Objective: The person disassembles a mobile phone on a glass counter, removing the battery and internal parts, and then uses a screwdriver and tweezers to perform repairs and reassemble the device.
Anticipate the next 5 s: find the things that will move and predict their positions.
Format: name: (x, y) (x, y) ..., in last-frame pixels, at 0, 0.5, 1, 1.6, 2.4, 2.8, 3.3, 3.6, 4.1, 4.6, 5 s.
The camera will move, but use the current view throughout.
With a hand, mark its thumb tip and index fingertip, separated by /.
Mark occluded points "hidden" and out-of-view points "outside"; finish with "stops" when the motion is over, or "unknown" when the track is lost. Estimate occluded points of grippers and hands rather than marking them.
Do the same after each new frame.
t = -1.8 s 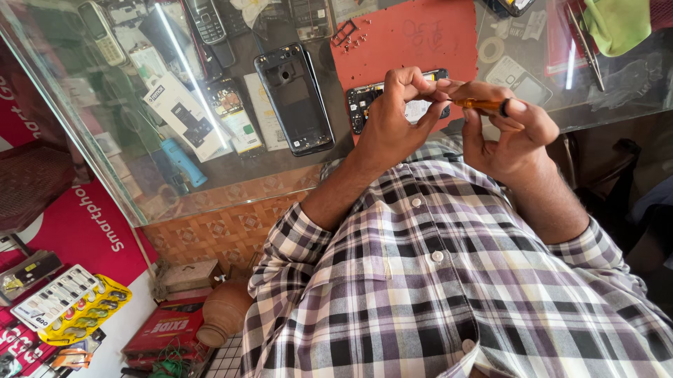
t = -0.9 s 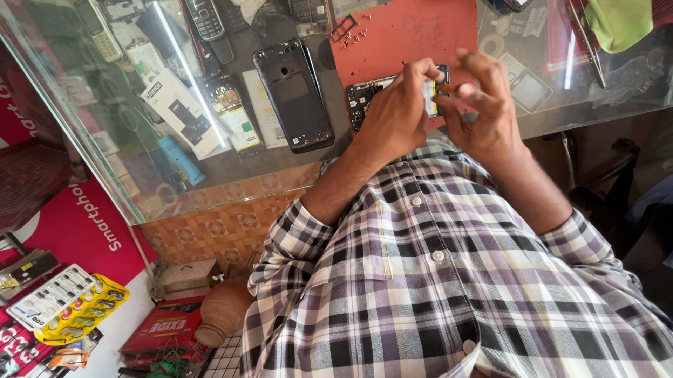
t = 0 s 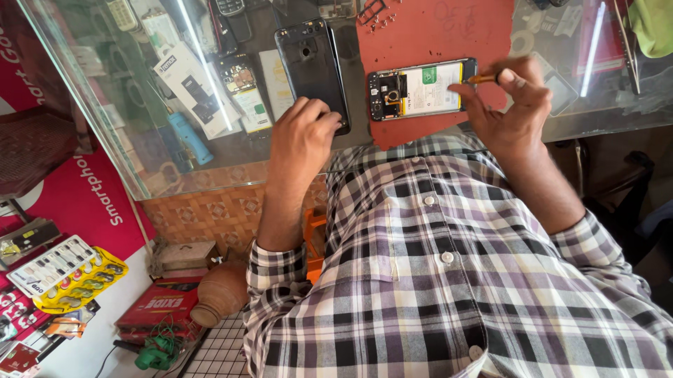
orange precision screwdriver: (484, 78) (493, 79) (488, 83) (497, 73) (508, 101) (497, 92) (492, 93) (492, 88) (490, 82) (484, 84) (496, 88)
left hand: (336, 123)/(337, 118) (340, 120)/(337, 113) (430, 104)/(422, 89) (445, 105)/(433, 78) (460, 99)/(442, 75) (455, 100)/(467, 64) (449, 102)/(462, 67) (364, 71)/(361, 55) (337, 116)/(336, 110) (349, 111)/(349, 111) (432, 106)/(427, 89)
right hand: (455, 84)/(507, 73) (464, 77)/(518, 70) (460, 83)/(504, 79) (483, 84)/(500, 77) (485, 103)/(541, 104) (493, 96)/(521, 91) (474, 91)/(510, 86) (471, 93)/(516, 83) (463, 91)/(516, 79) (474, 102)/(507, 86) (474, 86)/(517, 82)

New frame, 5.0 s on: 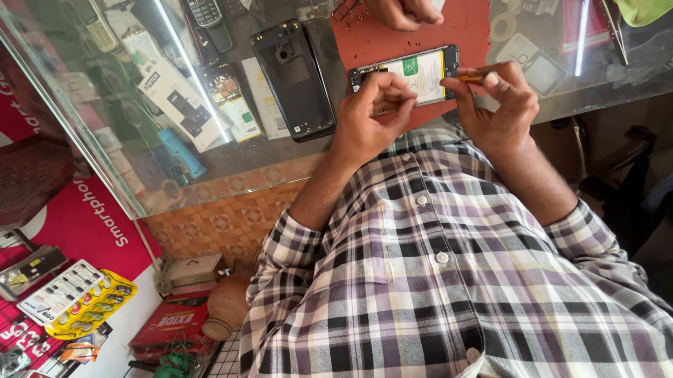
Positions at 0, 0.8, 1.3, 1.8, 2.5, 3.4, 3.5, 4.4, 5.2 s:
orange precision screwdriver: (470, 78) (502, 92) (502, 88) (478, 46) (467, 38) (472, 35) (462, 31) (462, 43) (431, 61)
opened smartphone with exposed battery: (405, 80) (405, 80) (405, 80) (405, 80) (403, 81) (411, 80) (411, 73) (388, 91) (388, 91)
left hand: (411, 101)/(403, 86) (444, 92)/(421, 71) (448, 89)/(422, 70) (447, 58)/(435, 26) (436, 69)/(431, 24) (447, 98)/(423, 47) (450, 97)/(424, 40) (287, 94)/(285, 86) (286, 143)/(282, 140)
right hand: (449, 78)/(489, 71) (474, 98)/(542, 95) (473, 93)/(545, 90) (472, 51)/(504, 46) (449, 50)/(491, 33) (459, 35)/(475, 28) (449, 49)/(503, 19) (452, 59)/(483, 42) (431, 73)/(451, 65)

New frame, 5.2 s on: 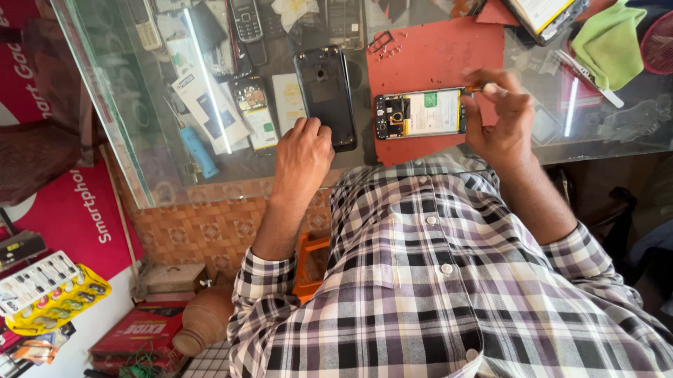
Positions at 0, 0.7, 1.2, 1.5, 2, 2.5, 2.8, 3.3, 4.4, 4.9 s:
orange precision screwdriver: (474, 89) (474, 86) (490, 117) (486, 121) (474, 115) (490, 103) (491, 104) (489, 98) (489, 100) (506, 99)
left hand: (324, 145)/(321, 141) (407, 124)/(401, 110) (442, 118)/(426, 105) (446, 119)/(428, 102) (451, 117)/(433, 98) (448, 111)/(465, 86) (453, 114)/(468, 93) (438, 95)/(446, 72) (331, 130)/(322, 131) (350, 124)/(346, 119)
right hand: (470, 100)/(494, 93) (472, 96)/(501, 80) (474, 125)/(527, 124) (466, 123)/(520, 125) (469, 116)/(494, 108) (485, 112)/(514, 105) (486, 114)/(514, 105) (483, 112)/(524, 98) (485, 113)/(509, 103) (492, 105)/(534, 101)

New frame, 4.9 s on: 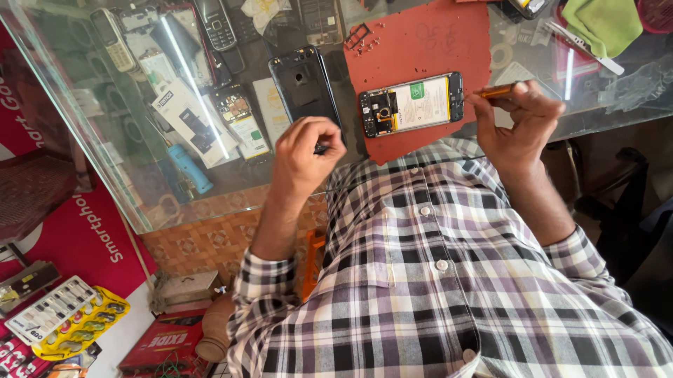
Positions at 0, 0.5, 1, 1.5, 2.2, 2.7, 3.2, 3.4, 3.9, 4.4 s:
orange precision screwdriver: (494, 91) (501, 142) (490, 135) (481, 91) (477, 85) (485, 86) (486, 85) (508, 88) (518, 97) (511, 99)
opened smartphone with exposed battery: (411, 105) (411, 105) (411, 105) (410, 108) (409, 106) (410, 106) (411, 105) (401, 94) stops
left hand: (335, 135)/(329, 132) (438, 135)/(415, 116) (448, 128)/(425, 105) (443, 107)/(451, 72) (454, 131)/(443, 71) (457, 131)/(452, 97) (455, 129)/(454, 93) (450, 119)/(443, 83) (308, 138)/(306, 135) (312, 155)/(310, 155)
right hand: (480, 97)/(523, 92) (472, 145)/(537, 154) (476, 138)/(517, 139) (479, 97)/(503, 90) (469, 98)/(503, 83) (462, 98)/(509, 86) (468, 92)/(507, 86) (491, 91)/(541, 89) (499, 105)/(553, 97) (493, 113)/(545, 99)

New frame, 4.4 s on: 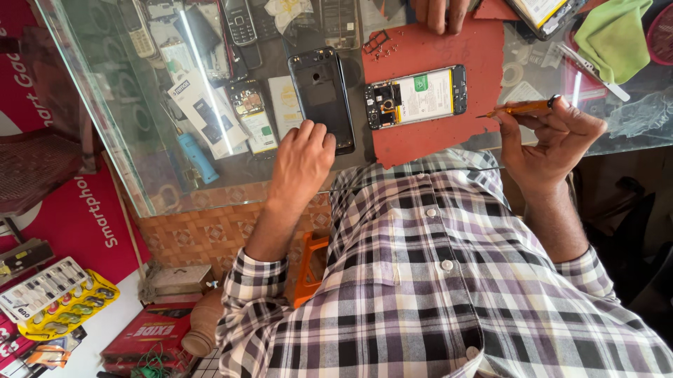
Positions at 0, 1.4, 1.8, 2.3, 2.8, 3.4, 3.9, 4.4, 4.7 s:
orange precision screwdriver: (524, 108) (526, 107) (532, 107) (528, 137) (505, 149) (503, 148) (495, 107) (494, 109) (490, 103)
left hand: (324, 147)/(322, 146) (321, 143)/(326, 135) (326, 130)/(321, 134) (440, 135)/(424, 125) (454, 147)/(443, 138) (461, 146)/(448, 135) (455, 117)/(465, 95) (450, 117)/(464, 98) (461, 120)/(457, 78)
right hand: (504, 121)/(556, 110) (502, 117)/(559, 105) (508, 120)/(564, 111) (501, 136)/(574, 140) (479, 149)/(543, 160) (478, 146)/(540, 160) (491, 114)/(520, 107) (484, 109)/(517, 101) (472, 108)/(512, 90)

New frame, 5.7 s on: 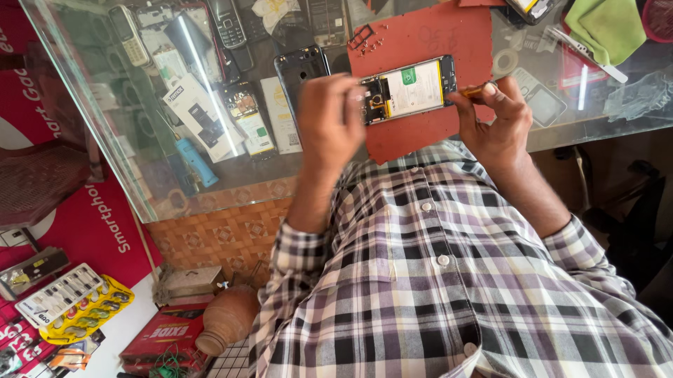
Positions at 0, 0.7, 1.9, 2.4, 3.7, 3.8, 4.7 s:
orange precision screwdriver: (471, 92) (462, 91) (456, 104) (438, 167) (444, 165) (441, 163) (423, 146)
left hand: (357, 89)/(353, 81) (318, 139)/(314, 136) (375, 148)/(364, 131) (407, 161)/(379, 141) (436, 170)/(429, 159) (434, 168)/(427, 159) (420, 154)/(411, 144)
right hand: (455, 92)/(478, 83) (458, 96)/(478, 81) (457, 130)/(462, 98) (425, 168)/(457, 171) (544, 126)/(555, 105) (551, 74)/(552, 65) (573, 68)/(567, 82)

